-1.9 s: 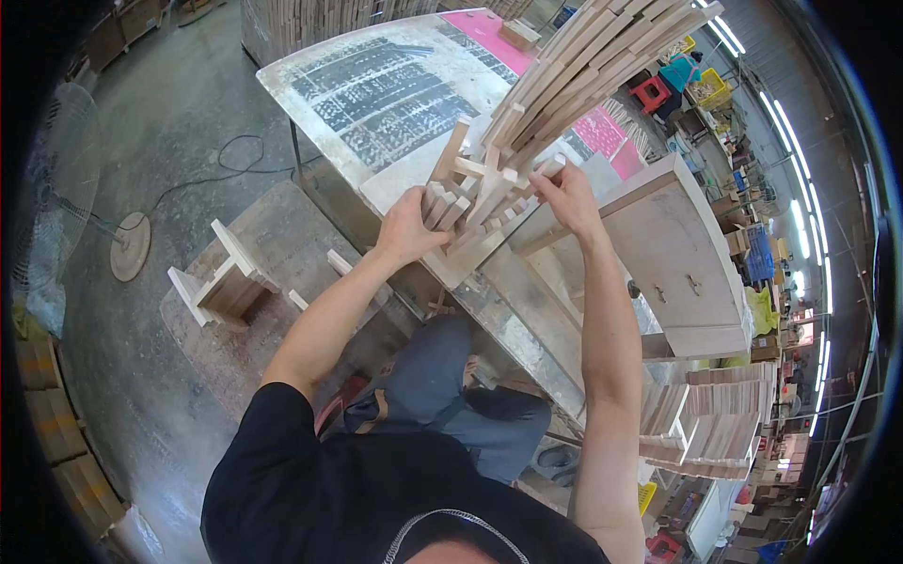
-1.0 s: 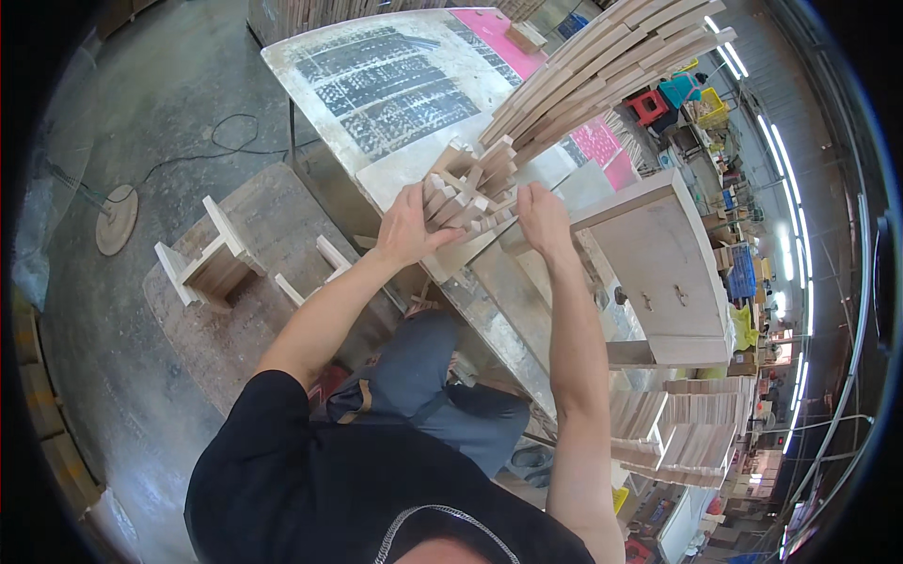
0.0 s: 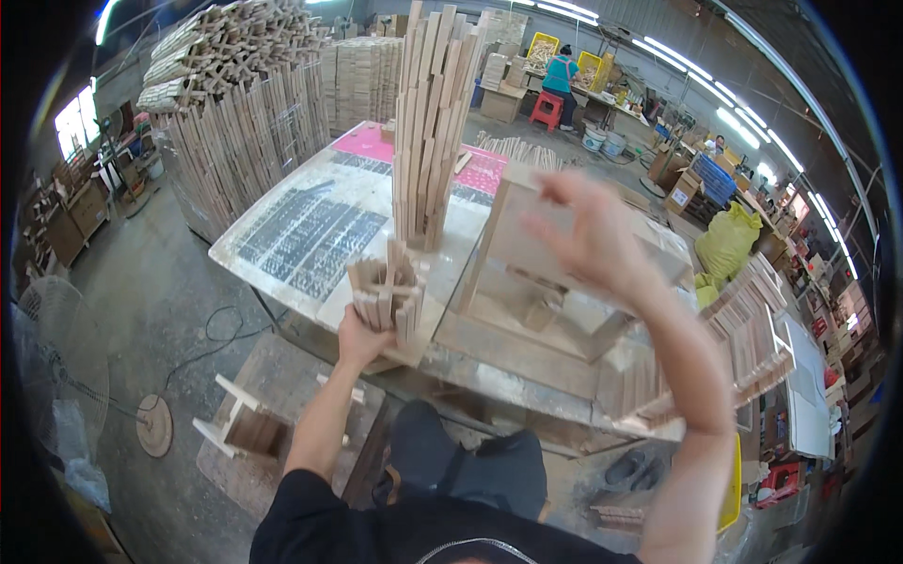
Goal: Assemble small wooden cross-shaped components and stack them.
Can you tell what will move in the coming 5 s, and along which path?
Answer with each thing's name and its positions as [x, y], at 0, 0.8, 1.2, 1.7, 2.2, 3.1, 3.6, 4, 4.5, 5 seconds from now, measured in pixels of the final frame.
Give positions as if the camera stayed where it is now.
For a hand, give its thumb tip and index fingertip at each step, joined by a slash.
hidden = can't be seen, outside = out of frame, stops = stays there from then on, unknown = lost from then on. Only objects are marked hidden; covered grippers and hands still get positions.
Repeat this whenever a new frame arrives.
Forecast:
bundle of nested wooden crosses: [385, 296] [228, 219] [243, 178] outside outside [425, 10] [433, 26] [431, 36] [426, 30] [441, 31]
assembled wooden cross: [387, 288] [231, 207] [246, 170] hidden hidden hidden hidden hidden hidden hidden
left hand: [395, 333]/[365, 311] [247, 255]/[212, 233] [262, 202]/[225, 197] outside outside [380, 10]/[398, 6] [386, 12]/[408, 13] [382, 12]/[406, 12] [384, 8]/[404, 10] [402, 15]/[419, 16]
right hand: [526, 217]/[538, 188] [446, 85]/[471, 67] [456, 94]/[486, 78] [442, 92]/[474, 77] [433, 86]/[468, 73] [441, 90]/[475, 73] stops

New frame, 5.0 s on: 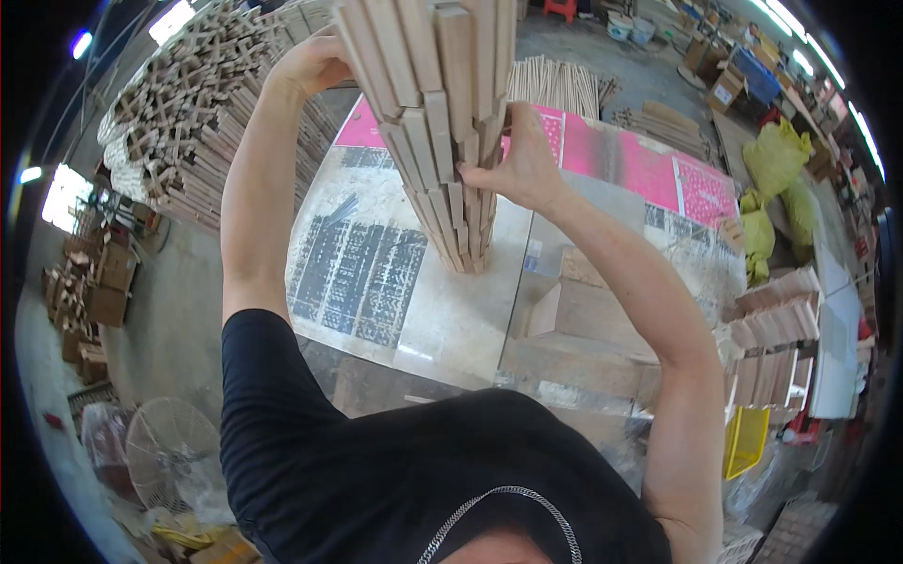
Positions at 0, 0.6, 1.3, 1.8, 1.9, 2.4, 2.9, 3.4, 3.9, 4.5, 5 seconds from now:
bundle of nested wooden crosses: [426, 49] [441, 22] [414, 9] [407, 47] [407, 47] hidden hidden hidden hidden hidden hidden
H-shaped wooden piece: [422, 413] [422, 413] [422, 413] [422, 413] [422, 413] [422, 413] [422, 413] [422, 413] [416, 427] [550, 470] [582, 435]
H-shaped wooden piece: hidden hidden hidden hidden [718, 403] [718, 403] [711, 406] [716, 384] [616, 469] [562, 422] [582, 433]
left hand: [358, 47]/[382, 29] [356, 40]/[408, 40] [304, 64]/[349, 47] [270, 109]/[312, 96] [236, 168]/[277, 140] [395, 419]/[379, 412] [414, 421]/[390, 409] [418, 426]/[403, 422] [427, 417]/[417, 417] [531, 478]/[528, 467] [572, 438]/[568, 438]
right hand: [466, 168]/[498, 115] [474, 55]/[506, 12] [438, 74]/[512, 13] [765, 358]/[790, 302] [802, 361]/[808, 346] [715, 417]/[714, 403] [733, 391]/[737, 382] [735, 375]/[736, 364] [634, 449]/[644, 430] [571, 429]/[568, 421] [587, 437]/[585, 425]

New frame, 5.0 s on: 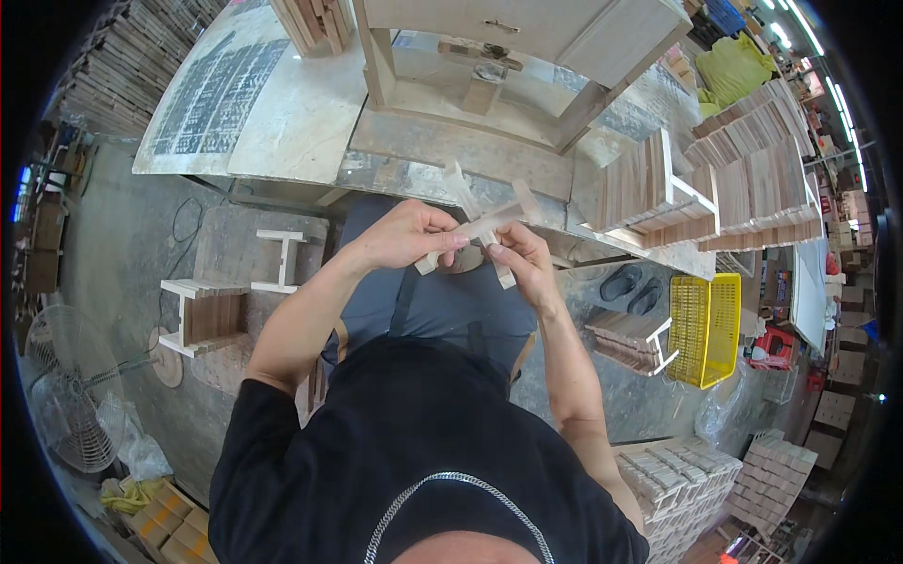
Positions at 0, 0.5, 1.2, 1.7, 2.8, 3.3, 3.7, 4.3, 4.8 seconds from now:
H-shaped wooden piece: [477, 228] [452, 203] [477, 90] [469, 76] [360, 158] [262, 133] [292, 112] stops
H-shaped wooden piece: [470, 209] [443, 189] [497, 95] [502, 82] [377, 132] [272, 127] [300, 107] stops
H-shaped wooden piece: [689, 188] [689, 188] [689, 188] [689, 188] [689, 188] [689, 188] [699, 188] [719, 176] [539, 204]
left hand: [461, 240]/[459, 248] [437, 210]/[440, 221] [460, 104]/[449, 108] [465, 84]/[455, 80] [327, 153]/[339, 163] [256, 152]/[259, 156] [285, 254]/[273, 257] [285, 271]/[279, 267] [287, 271]/[280, 265]
right hand: [492, 248]/[486, 229] [468, 227]/[458, 216] [491, 120]/[503, 115] [499, 95]/[523, 103] [478, 206]/[474, 187] [713, 216]/[714, 203] [719, 222]/[717, 203] [714, 217]/[720, 205] [553, 257]/[567, 247]

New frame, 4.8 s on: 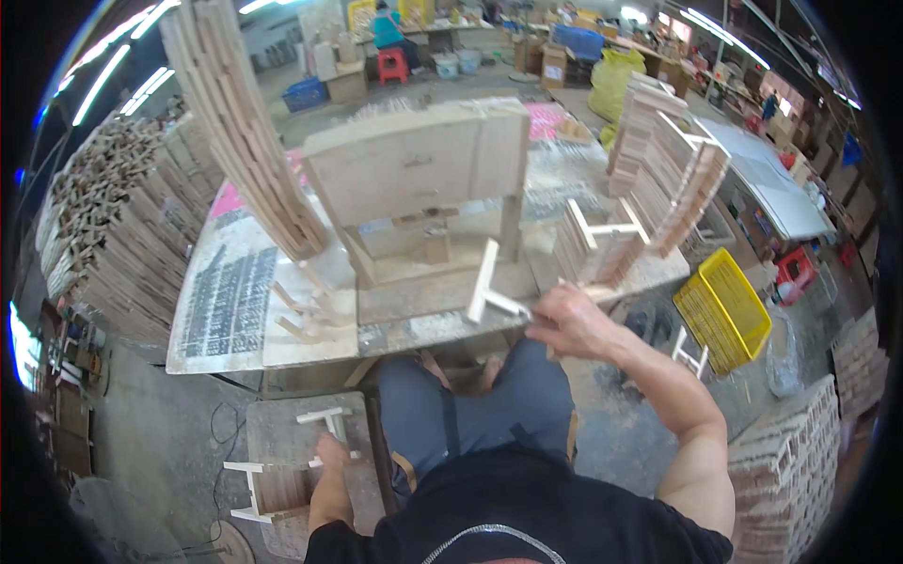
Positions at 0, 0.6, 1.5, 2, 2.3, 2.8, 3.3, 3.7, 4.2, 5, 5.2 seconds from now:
H-shaped wooden piece: [332, 431] [332, 423] [455, 341] [449, 319] [432, 312] [432, 261] [424, 226] [421, 225] [420, 228] [412, 271] [353, 330]
H-shaped wooden piece: [505, 300] [483, 321] [452, 348] [460, 328] [446, 325] [436, 267] [454, 233] [450, 228] [449, 228] [430, 276] [390, 320]
left hand: [337, 444]/[330, 440] [335, 442]/[329, 440] [457, 387]/[454, 376] [463, 351]/[465, 352] [452, 349]/[453, 352] [437, 310]/[432, 294] [429, 245]/[417, 246] [425, 241]/[414, 245] [429, 246]/[419, 248] [417, 287]/[409, 290] [374, 325]/[382, 332]
right hand: [537, 332]/[544, 321] [518, 354]/[522, 339] [479, 376]/[472, 367] [483, 353]/[477, 356] [470, 352]/[464, 352] [464, 279]/[454, 292] [451, 255]/[469, 251] [450, 246]/[476, 247] [452, 244]/[475, 246] [472, 287]/[477, 284] [470, 312]/[440, 305]

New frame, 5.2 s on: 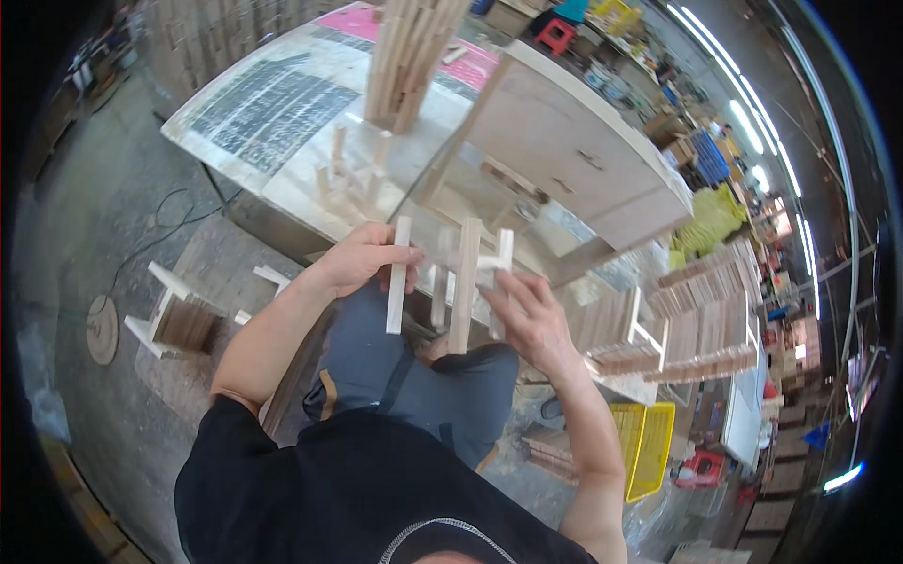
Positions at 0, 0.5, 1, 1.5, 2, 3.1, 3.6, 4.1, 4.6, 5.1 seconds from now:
H-shaped wooden piece: [435, 268] [361, 131] [352, 169] [353, 168] [359, 163] stops
H-shaped wooden piece: [464, 279] [372, 136] [361, 172] [362, 173] [368, 164] stops
H-shaped wooden piece: [268, 282] [268, 282] [268, 282] [268, 282] [268, 282] [284, 292] [242, 280] [489, 351] [494, 341] [490, 331]
H-shaped wooden piece: [648, 336] [648, 336] [648, 336] [648, 336] [648, 336] [667, 340] [581, 321] [478, 306] [480, 315] [472, 309]
left hand: [418, 254]/[416, 265] [324, 216]/[306, 177] [344, 212]/[325, 197] [341, 203]/[326, 196] [293, 204]/[275, 189] [279, 311]/[274, 309] [260, 319]/[262, 304] [454, 368]/[456, 346] [469, 352]/[468, 342] [466, 337]/[464, 337]
right hand: [509, 312]/[494, 288] [405, 144]/[408, 138] [366, 207]/[382, 191] [362, 204]/[385, 194] [565, 347]/[570, 326] [679, 358]/[677, 356] [565, 345]/[560, 336] [481, 345]/[477, 331] [482, 355]/[481, 341] [473, 346]/[470, 332]

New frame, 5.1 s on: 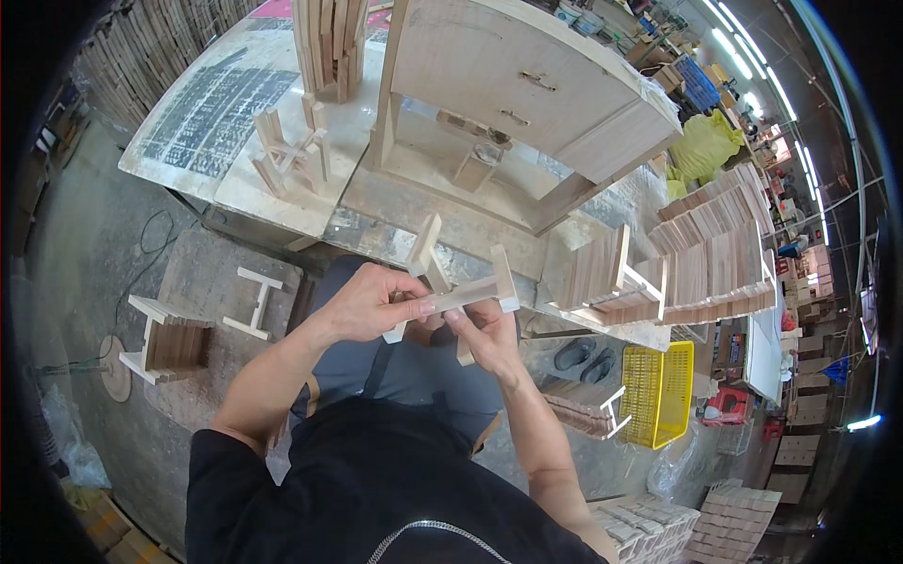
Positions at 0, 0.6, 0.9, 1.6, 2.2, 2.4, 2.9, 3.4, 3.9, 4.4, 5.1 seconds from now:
H-shaped wooden piece: [459, 296] [464, 297] [466, 299] [459, 241] [467, 154] [466, 153] [467, 156] [471, 150] [352, 229] [273, 110] [289, 148]
H-shaped wooden piece: [439, 274] [444, 274] [444, 277] [463, 233] [496, 168] [496, 167] [496, 171] [498, 164] [390, 217] [306, 108] [311, 149]
left hand: [431, 308]/[431, 307] [435, 313]/[429, 312] [430, 317]/[429, 303] [420, 273]/[426, 248] [450, 165]/[442, 160] [456, 164]/[444, 160] [453, 169]/[440, 160] [462, 159]/[448, 154] [327, 198]/[340, 211] [294, 180]/[275, 181] [298, 189]/[275, 174]
right hand: [446, 314]/[442, 298] [448, 309]/[441, 300] [450, 319]/[443, 303] [465, 239]/[452, 257] [493, 181]/[508, 188] [491, 180]/[506, 183] [493, 184]/[505, 185] [494, 174]/[507, 181] [450, 265]/[426, 239] [340, 96]/[344, 87] [317, 179]/[344, 148]

